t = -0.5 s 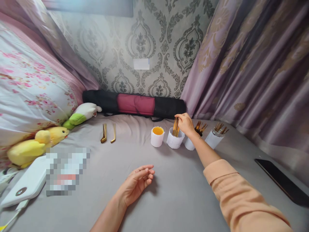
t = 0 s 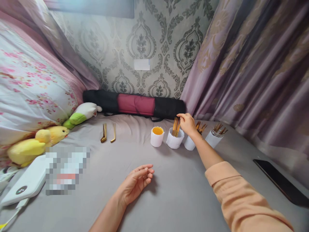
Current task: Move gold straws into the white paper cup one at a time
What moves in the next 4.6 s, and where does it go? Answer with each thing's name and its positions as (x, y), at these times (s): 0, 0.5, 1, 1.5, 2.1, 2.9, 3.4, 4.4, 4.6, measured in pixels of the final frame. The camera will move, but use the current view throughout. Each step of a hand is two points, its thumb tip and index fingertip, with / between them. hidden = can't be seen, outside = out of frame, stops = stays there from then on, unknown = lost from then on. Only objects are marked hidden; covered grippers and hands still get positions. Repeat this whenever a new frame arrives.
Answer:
left hand: (148, 170)/(151, 166) (148, 170)/(151, 166) (148, 170)/(151, 166) (148, 170)/(151, 166) (148, 170)/(150, 166) (150, 170)/(151, 167) (139, 153)/(138, 151) (119, 140)/(117, 139) (117, 140)/(116, 139)
right hand: (182, 117)/(177, 115) (187, 116)/(182, 113) (190, 123)/(186, 119) (176, 140)/(173, 137) (160, 154)/(156, 153) (160, 156)/(157, 156) stops

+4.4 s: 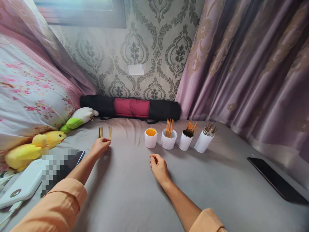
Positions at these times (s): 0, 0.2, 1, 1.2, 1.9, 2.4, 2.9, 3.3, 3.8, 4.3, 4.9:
left hand: (113, 142)/(111, 142) (111, 142)/(110, 142) (98, 155)/(98, 153) (77, 171)/(73, 168) (95, 158)/(94, 157) (109, 144)/(109, 143) (108, 141)/(108, 139) (109, 141)/(110, 141) stops

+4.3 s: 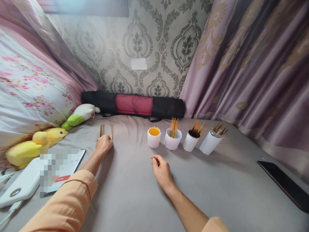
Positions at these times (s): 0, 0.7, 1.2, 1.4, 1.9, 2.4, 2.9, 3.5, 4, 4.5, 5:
gold straw: hidden (112, 132) (112, 132) (113, 133) (115, 136) (118, 140) (127, 145) (131, 150) (136, 152) (140, 154) (146, 155)
left hand: (111, 141)/(112, 141) (112, 140)/(112, 140) (113, 138)/(112, 137) (115, 139)/(114, 139) (119, 144)/(119, 141) (122, 149)/(123, 143) (131, 157)/(132, 149) (136, 164)/(136, 157) (140, 171)/(141, 163) (142, 172)/(145, 165) (144, 175)/(149, 171)

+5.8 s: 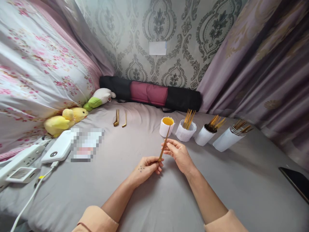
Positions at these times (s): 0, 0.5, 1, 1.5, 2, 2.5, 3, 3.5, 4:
gold straw: (165, 144) (165, 145) (165, 147) (165, 148) (167, 147) (167, 148) (167, 148) (169, 149) (174, 150)
left hand: (161, 164)/(166, 162) (163, 165)/(165, 164) (164, 166)/(167, 164) (164, 169)/(167, 166) (161, 167)/(165, 162) (161, 167)/(164, 159) (161, 167)/(164, 160) (162, 169)/(165, 161) (165, 172)/(168, 164)
right hand: (168, 143)/(165, 141) (164, 146)/(165, 140) (163, 146)/(164, 140) (164, 149)/(163, 141) (167, 147)/(164, 140) (167, 147)/(166, 140) (167, 147)/(169, 137) (173, 141)/(175, 133) (184, 139)/(187, 131)

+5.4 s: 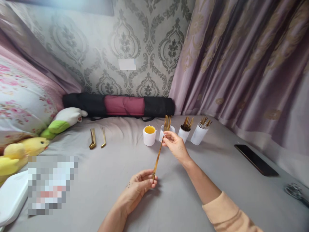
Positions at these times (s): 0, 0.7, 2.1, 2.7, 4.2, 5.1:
gold straw: (158, 157) (160, 157) (180, 122) (176, 121) (172, 123) (171, 123)
left hand: (154, 181)/(155, 172) (154, 181)/(156, 173) (146, 173)/(147, 167) stops
right hand: (164, 138)/(163, 133) (169, 136)/(168, 135) (192, 105)/(193, 104) (180, 108)/(179, 108) (173, 115)/(173, 115) (176, 117)/(173, 114)

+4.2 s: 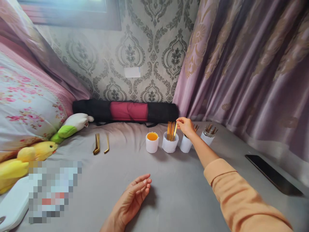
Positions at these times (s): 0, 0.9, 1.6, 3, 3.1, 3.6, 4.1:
right hand: (176, 122)/(176, 122) (179, 124)/(177, 121) (182, 126)/(179, 124) (167, 143)/(164, 144) (164, 145)/(161, 146) (154, 159)/(152, 163) (154, 162)/(152, 165)

